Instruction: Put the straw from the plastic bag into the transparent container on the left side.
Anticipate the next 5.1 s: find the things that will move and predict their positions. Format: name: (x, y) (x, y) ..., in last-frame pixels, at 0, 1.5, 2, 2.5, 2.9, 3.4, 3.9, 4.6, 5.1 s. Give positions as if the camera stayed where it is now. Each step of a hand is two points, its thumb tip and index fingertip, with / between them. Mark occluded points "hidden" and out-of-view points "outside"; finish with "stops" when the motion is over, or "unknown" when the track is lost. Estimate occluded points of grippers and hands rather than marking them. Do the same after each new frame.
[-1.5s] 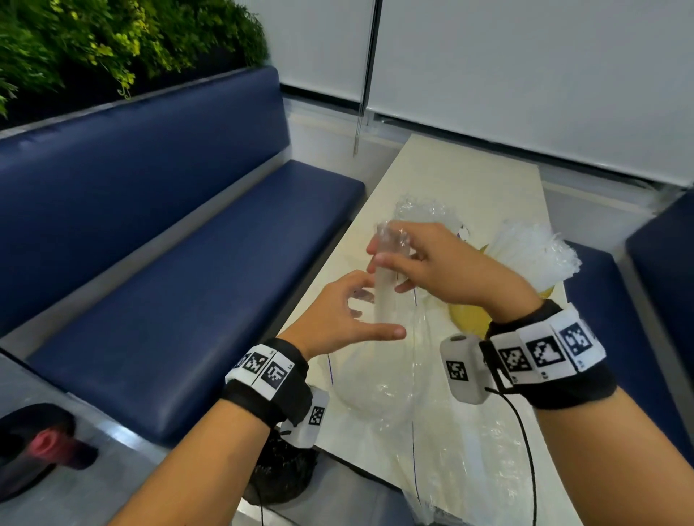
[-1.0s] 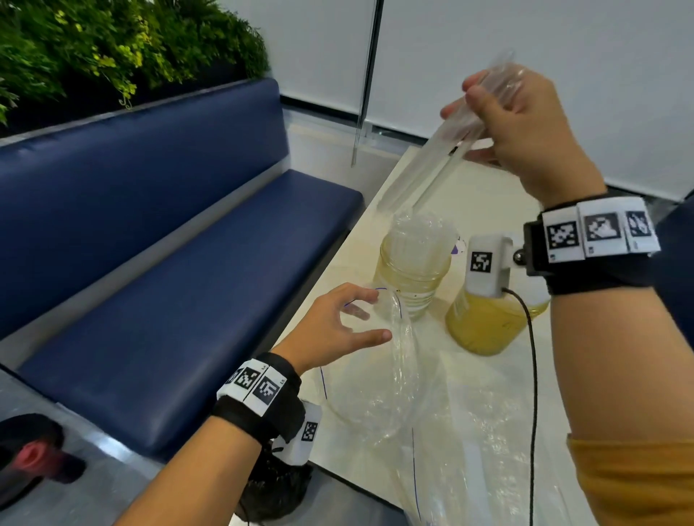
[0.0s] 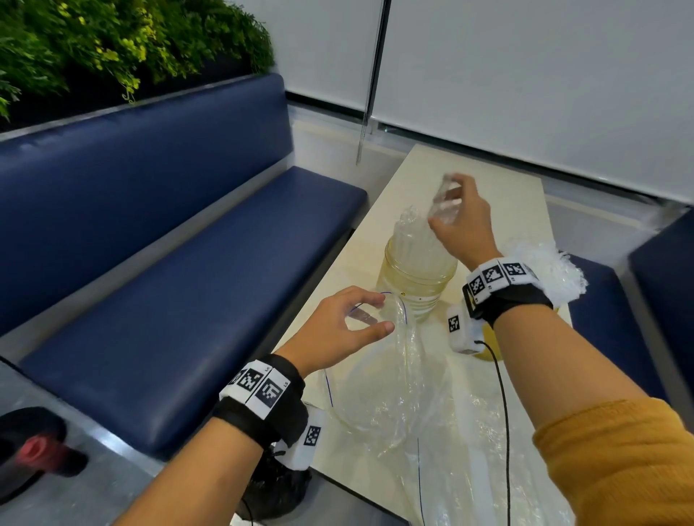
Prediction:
clear zip plastic bag: (376, 374) (383, 372) (382, 384) (366, 369) (379, 354) (379, 357) (378, 357) (363, 349) (372, 349)
bunch of wrapped straws: hidden hidden hidden (365, 371) (375, 361) (379, 343) (384, 281) (454, 194) (439, 234)
left hand: (393, 323)/(386, 303) (363, 301)/(391, 295) (356, 303)/(383, 306) (382, 305)/(384, 302) (360, 353)/(367, 311) (314, 340)/(340, 339) (325, 350)/(344, 325) (329, 348)/(346, 325) (339, 344)/(354, 323)
right hand: (431, 216)/(442, 181) (386, 387)/(346, 369) (386, 414)/(356, 390) (372, 378)/(359, 359) (369, 369)/(372, 363) (368, 345)/(374, 341) (368, 212)/(369, 219) (458, 125)/(460, 124) (435, 202)/(451, 181)

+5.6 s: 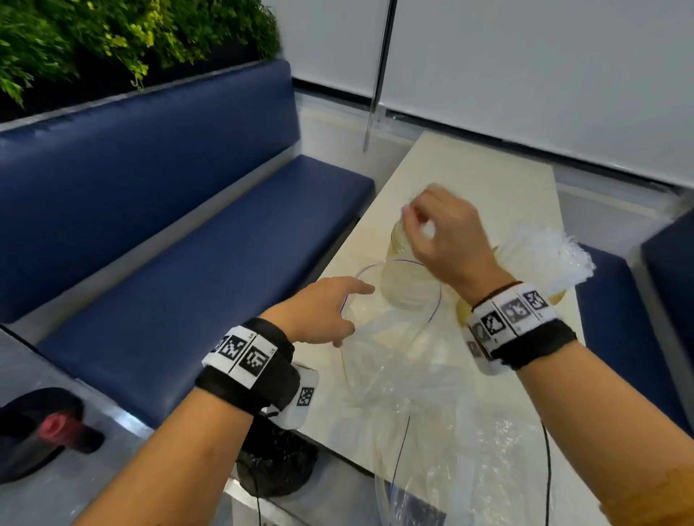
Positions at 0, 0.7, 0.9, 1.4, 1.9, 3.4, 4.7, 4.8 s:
clear zip plastic bag: (388, 334) (388, 359) (386, 359) (377, 350) (376, 336) (385, 338) (383, 335) (380, 330)
bunch of wrapped straws: hidden hidden hidden (393, 334) (382, 323) (450, 199) hidden hidden
left hand: (342, 324)/(373, 287) (340, 327)/(372, 291) (346, 329)/(373, 296) (322, 322)/(352, 303) (347, 308)/(351, 280) (361, 313)/(363, 306) (357, 315)/(359, 301) (352, 315)/(358, 296)
right hand: (407, 209)/(411, 222) (386, 412)/(375, 351) (372, 388)/(376, 351) (387, 339)/(384, 331) (369, 328)/(372, 315) (429, 183)/(463, 157) (413, 203)/(416, 186) (431, 199)/(435, 182)

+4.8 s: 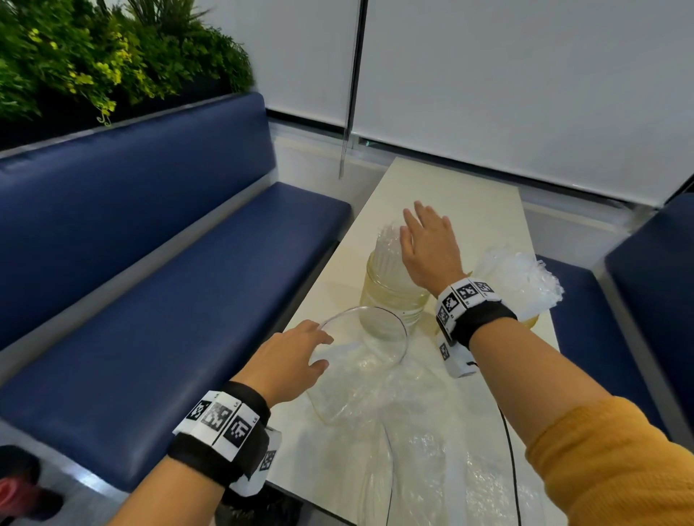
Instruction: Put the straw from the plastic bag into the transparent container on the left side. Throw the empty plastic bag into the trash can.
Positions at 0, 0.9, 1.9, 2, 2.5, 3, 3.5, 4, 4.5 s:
clear zip plastic bag: (359, 369) (399, 356) (443, 390) (437, 435) (426, 474) (399, 427) (449, 480) (437, 470) (455, 413)
flattened clear plastic bag: (445, 466) (445, 466) (445, 466) (445, 466) (445, 466) (445, 466) (445, 466) outside (471, 442)
left hand: (330, 355)/(335, 333) (420, 369)/(406, 346) (406, 352)/(391, 298) (389, 385)/(367, 328) (391, 430)/(370, 424) (354, 374)/(357, 373) (381, 444)/(360, 435) (403, 465)/(359, 413) (399, 399)/(396, 377)
right hand: (403, 231)/(407, 213) (428, 318)/(438, 317) (532, 379)/(518, 374) (528, 430)/(526, 434) (494, 449)/(498, 450) (454, 436)/(461, 467) outside/(539, 466) (488, 471)/(502, 475) (524, 449)/(515, 409)

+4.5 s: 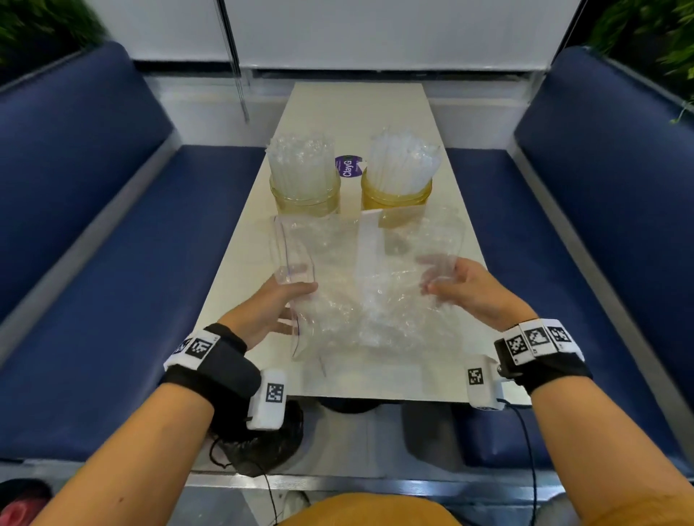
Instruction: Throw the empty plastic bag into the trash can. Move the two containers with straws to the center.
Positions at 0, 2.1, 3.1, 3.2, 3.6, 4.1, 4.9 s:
yellow container of straws: (397, 193) (397, 193) (397, 193) (397, 193) (397, 193) (397, 193) (399, 226)

